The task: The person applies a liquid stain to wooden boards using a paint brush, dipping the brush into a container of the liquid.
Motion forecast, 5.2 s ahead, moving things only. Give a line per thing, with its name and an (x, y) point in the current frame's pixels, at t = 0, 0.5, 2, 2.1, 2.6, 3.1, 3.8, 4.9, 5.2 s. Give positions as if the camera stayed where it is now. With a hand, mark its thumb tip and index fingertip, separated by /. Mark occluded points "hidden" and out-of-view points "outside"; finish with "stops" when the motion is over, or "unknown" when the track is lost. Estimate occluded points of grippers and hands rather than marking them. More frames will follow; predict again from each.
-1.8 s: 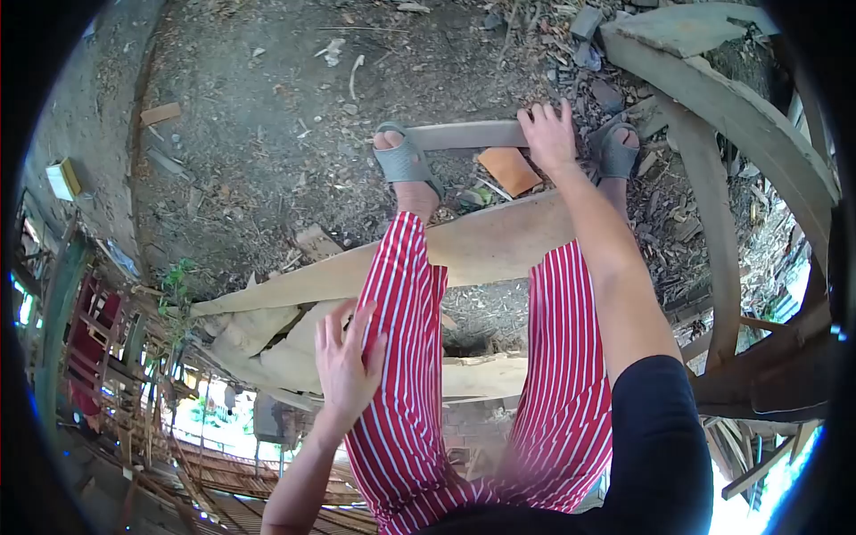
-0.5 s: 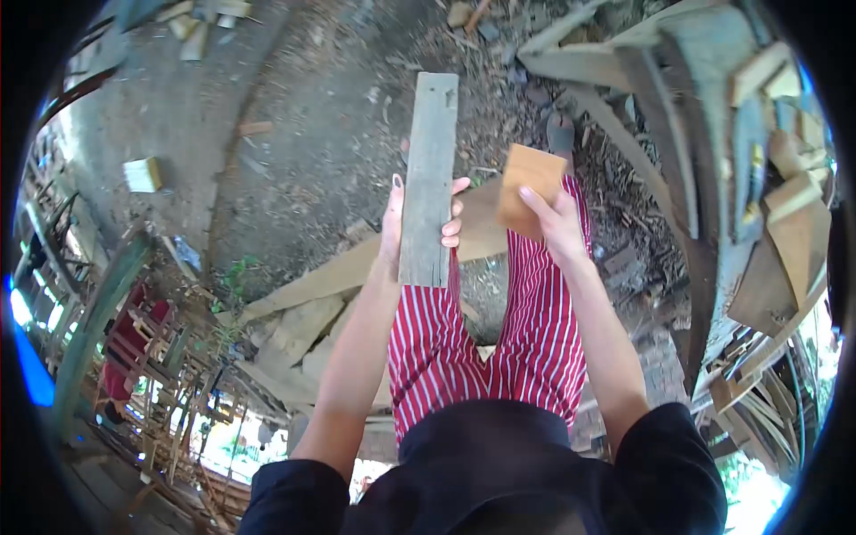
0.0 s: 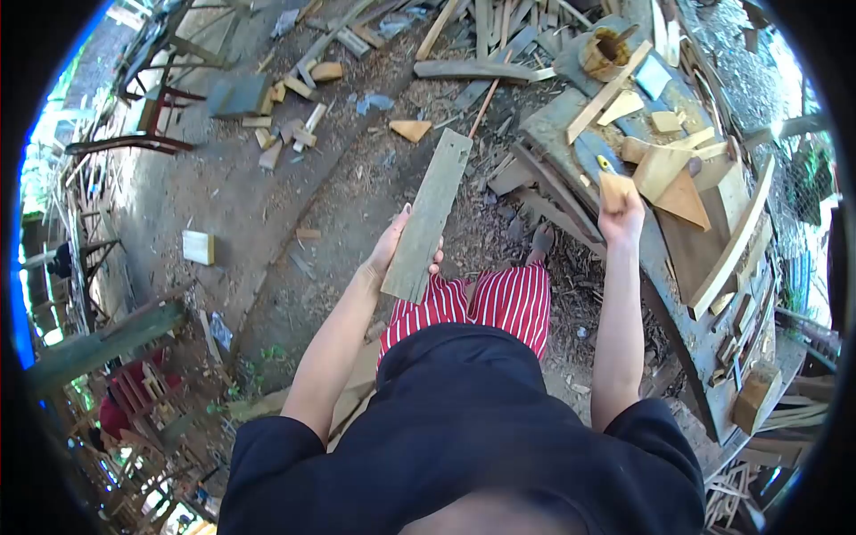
gray weathered plank: (428, 214) (461, 204) (607, 192) (609, 188) (659, 117) stops
small orange-brown rectangular block: (615, 193) (593, 171) stops
long curved pale board: (740, 241) (740, 241) (740, 241) (740, 241) (740, 241) (740, 241) (740, 241) (735, 219) (732, 214)
left hand: (405, 206)/(442, 218) (445, 198)/(482, 223) (662, 203)/(655, 196) (663, 203)/(656, 193) (639, 115)/(632, 104) unknown
right hand: (631, 186)/(621, 176) (579, 229)/(569, 225) (669, 206)/(660, 215) (668, 205)/(660, 213) (676, 137)/(667, 137) (624, 195)/(618, 191) (687, 200)/(695, 191) (719, 213)/(714, 227) (691, 208)/(705, 226)

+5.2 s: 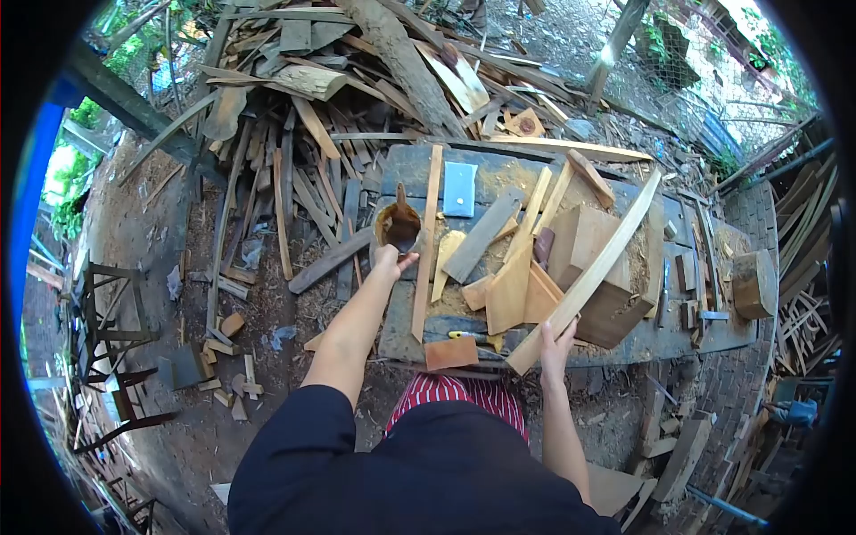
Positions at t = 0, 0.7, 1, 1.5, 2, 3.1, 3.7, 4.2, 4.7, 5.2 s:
stained round container: (397, 230) (453, 350) (478, 365) (585, 348) (512, 415) (467, 383) (508, 389) (541, 394) (551, 418) (535, 413)
wooden-handled paint brush: (401, 206) (460, 311) (482, 303) (558, 314) (535, 300) (586, 267) (613, 222) (586, 230) (649, 159) (577, 240)
left hand: (398, 245)/(400, 237) (434, 357)/(448, 332) (456, 360)/(470, 353) (584, 359)/(546, 326) (498, 438)/(493, 407) (448, 413)/(458, 378) (494, 416)/(495, 383) (527, 423)/(521, 391) (540, 445)/(531, 418) (523, 441)/(517, 409)
right hand: (548, 325)/(574, 316) (486, 312)/(482, 317) (510, 313)/(502, 318) (637, 338)/(630, 331) (596, 335)/(594, 329) (621, 298)/(619, 288) (659, 234)/(653, 232) (650, 234)/(642, 232) (675, 167)/(674, 164) (637, 269)/(635, 261)

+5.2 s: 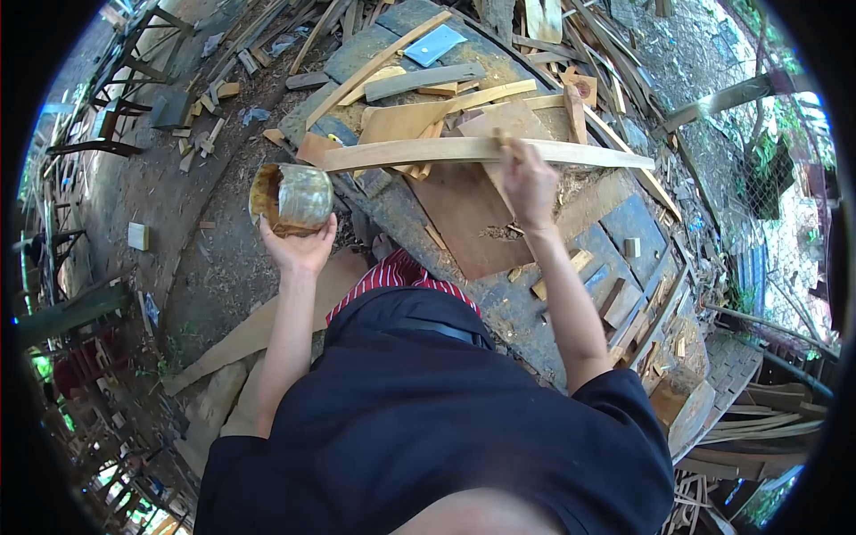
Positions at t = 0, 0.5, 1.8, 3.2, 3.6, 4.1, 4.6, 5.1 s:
stained round container: (293, 199) (296, 193) (291, 206) (292, 230) (292, 237) (298, 216) (280, 219) (288, 208)
wooden-handled paint brush: (507, 144) (420, 145) (443, 147) (583, 158) (670, 169) (567, 155) (361, 157) (479, 152)
left hand: (261, 212)/(293, 196) (281, 200)/(283, 200) (273, 207)/(294, 207) (275, 232)/(290, 235) (275, 240)/(289, 241) (281, 220)/(296, 218) (264, 224)/(283, 223) (270, 212)/(291, 211)
right hand: (505, 148)/(510, 141) (436, 138)/(441, 136) (458, 141)/(461, 138) (608, 164)/(605, 161) (673, 167)/(676, 167) (565, 160)/(572, 154) (364, 161)/(370, 152) (497, 154)/(501, 152)

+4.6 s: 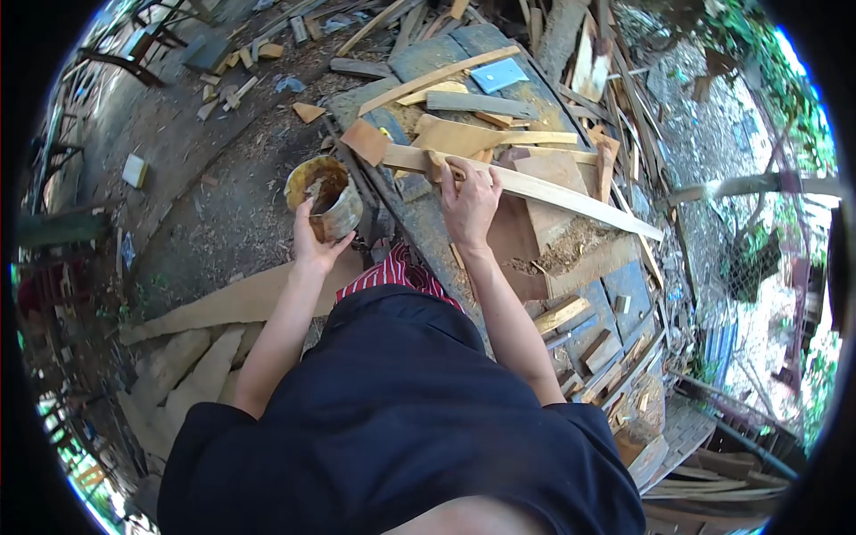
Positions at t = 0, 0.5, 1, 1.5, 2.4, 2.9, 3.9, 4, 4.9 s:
stained round container: (324, 197) (338, 189) (356, 185) (355, 197) (356, 188) (335, 194) (339, 196) (342, 200) (416, 206)
wooden-handled paint brush: (440, 165) (537, 192) (525, 188) (657, 236) (493, 187) (557, 193) (591, 226) (589, 224) (413, 209)
left hand: (310, 198)/(322, 202) (323, 188)/(335, 192) (342, 183)/(352, 187) (341, 196)/(346, 200) (339, 189)/(351, 193) (314, 197)/(330, 200) (321, 198)/(334, 201) (325, 201)/(339, 203) (399, 217)/(380, 190)
right hand: (443, 169)/(450, 162) (554, 199)/(554, 197) (541, 196)/(540, 191) (664, 237)/(666, 238) (498, 198)/(504, 187) (548, 196)/(548, 179) (551, 199)/(549, 187) (550, 199)/(549, 181) (405, 230)/(416, 219)

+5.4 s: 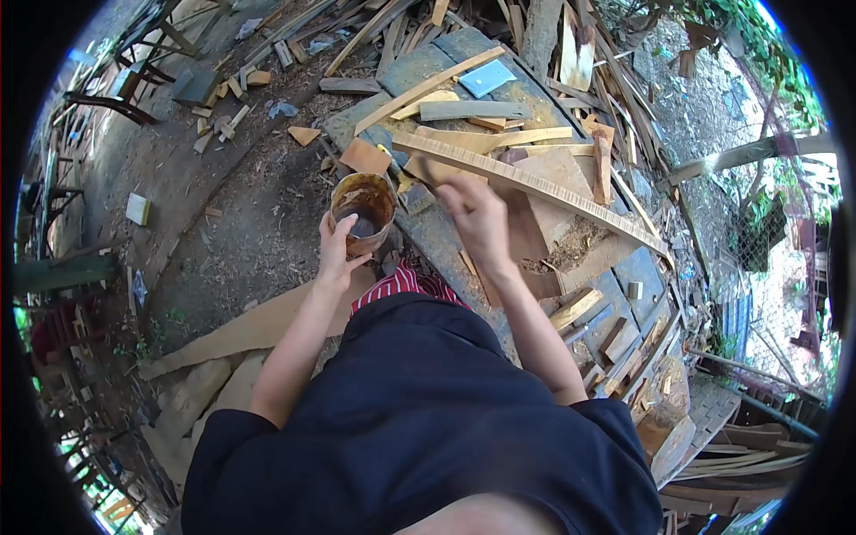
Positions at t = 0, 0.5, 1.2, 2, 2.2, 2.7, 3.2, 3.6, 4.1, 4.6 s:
stained round container: (362, 213) (366, 196) (371, 197) (368, 208) (351, 210) (344, 218) (361, 214) (375, 211) (394, 208) hidden
wooden-handled paint brush: (439, 174) (502, 173) (675, 261) (539, 195) (486, 167) (443, 141) (614, 238) (666, 283) (579, 214) (439, 132)
left hand: (355, 216)/(334, 211) (359, 199)/(346, 190) (362, 196)/(352, 194) (359, 211)/(350, 207) (342, 213)/(334, 208) (334, 221)/(323, 216) unknown
right hand: (445, 190)/(447, 176) (518, 184)/(512, 179) (676, 263)/(678, 262) (531, 202)/(537, 196) (479, 179)/(483, 171) (441, 151)/(443, 139) (625, 246)/(617, 240) (669, 284)/(668, 283) (569, 227)/(576, 218) (444, 138)/(446, 127)

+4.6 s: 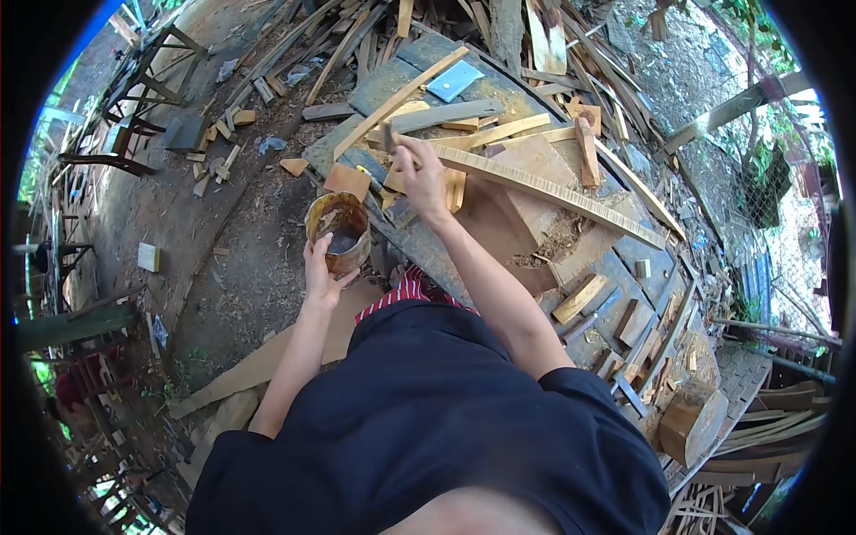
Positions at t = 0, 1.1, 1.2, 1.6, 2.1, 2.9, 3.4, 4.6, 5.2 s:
long curved pale board: (532, 183) (532, 183) (532, 183) (532, 183) (532, 183) (532, 183) (519, 180) (455, 122) (452, 117)
stained round container: hidden (344, 225) (347, 227) (353, 226) (361, 224) (364, 230) (331, 252) (308, 276) (316, 264)
wooden-handled paint brush: (396, 146) (446, 156) (501, 174) (629, 235) (556, 198) (565, 213) hidden (516, 125) (496, 159)
right hand: (401, 150)/(402, 139) (453, 165)/(453, 157) (511, 187)/(511, 179) (623, 240)/(635, 230) (562, 211)/(563, 202) (559, 208)/(564, 204) (536, 193)/(535, 177) (469, 126)/(458, 112) (452, 188)/(452, 187)

